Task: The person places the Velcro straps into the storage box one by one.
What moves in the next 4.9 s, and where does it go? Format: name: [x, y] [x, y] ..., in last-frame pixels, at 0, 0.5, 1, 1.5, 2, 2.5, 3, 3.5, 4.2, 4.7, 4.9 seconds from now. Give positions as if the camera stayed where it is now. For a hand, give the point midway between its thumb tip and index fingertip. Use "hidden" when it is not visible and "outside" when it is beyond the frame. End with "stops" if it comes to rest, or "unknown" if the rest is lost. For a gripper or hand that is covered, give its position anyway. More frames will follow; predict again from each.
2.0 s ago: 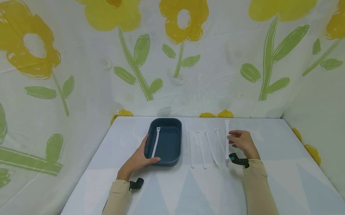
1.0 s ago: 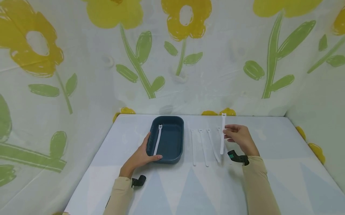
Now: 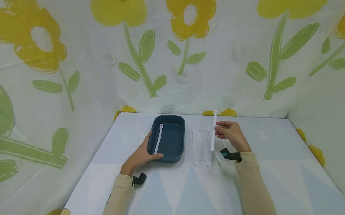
white Velcro strap: [213, 131] [206, 129] [196, 127] [188, 128] [183, 129] [178, 129] [173, 130] [169, 131] [163, 133] [162, 135] [162, 136]
right hand: [215, 126] [207, 124] [197, 123] [189, 123] [184, 124] [178, 125] [173, 126] [168, 128] [163, 130] [163, 132] [162, 133]

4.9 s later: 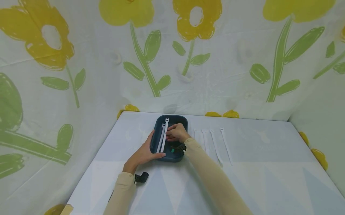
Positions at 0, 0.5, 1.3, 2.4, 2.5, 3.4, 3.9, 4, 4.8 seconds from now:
right hand: [165, 132] [165, 134] [164, 136] [164, 134] [164, 132] [178, 120] [193, 118] [196, 118] [218, 122]

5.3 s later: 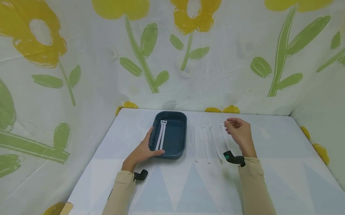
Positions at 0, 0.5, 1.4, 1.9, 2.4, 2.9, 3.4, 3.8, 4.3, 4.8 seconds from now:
right hand: [225, 121] [230, 123] [230, 130] [229, 134] [228, 137] [227, 140] [228, 140] [228, 141] [227, 141] [226, 138]

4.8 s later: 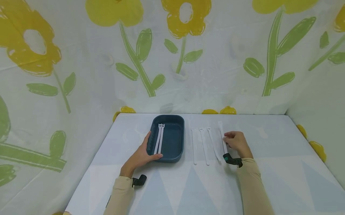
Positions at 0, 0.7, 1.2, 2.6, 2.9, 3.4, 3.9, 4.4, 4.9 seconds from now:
white Velcro strap: [223, 140] [222, 138] [220, 136] [207, 132] [203, 130] [195, 128] [186, 126] [179, 127] [174, 127]
right hand: [224, 138] [222, 134] [221, 132] [208, 127] [204, 125] [196, 123] [187, 122] [179, 123] [174, 124]

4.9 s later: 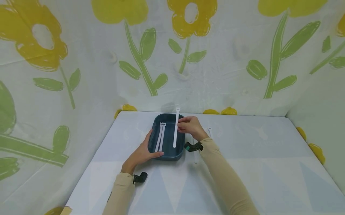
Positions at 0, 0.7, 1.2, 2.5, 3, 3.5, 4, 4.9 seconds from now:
white Velcro strap: [176, 127] [172, 128] [167, 128] [164, 135] stops
right hand: [176, 124] [172, 124] [167, 125] [164, 131] [164, 133] [165, 135] [164, 135] [166, 124]

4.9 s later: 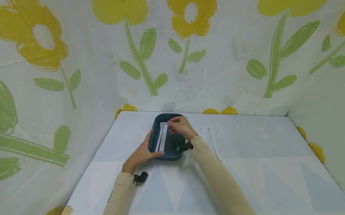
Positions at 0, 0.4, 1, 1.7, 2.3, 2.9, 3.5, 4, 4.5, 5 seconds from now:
right hand: [166, 124] [177, 119] [194, 118] [209, 120] [214, 124] [216, 126] [218, 128] [215, 132] [213, 136] [213, 138]

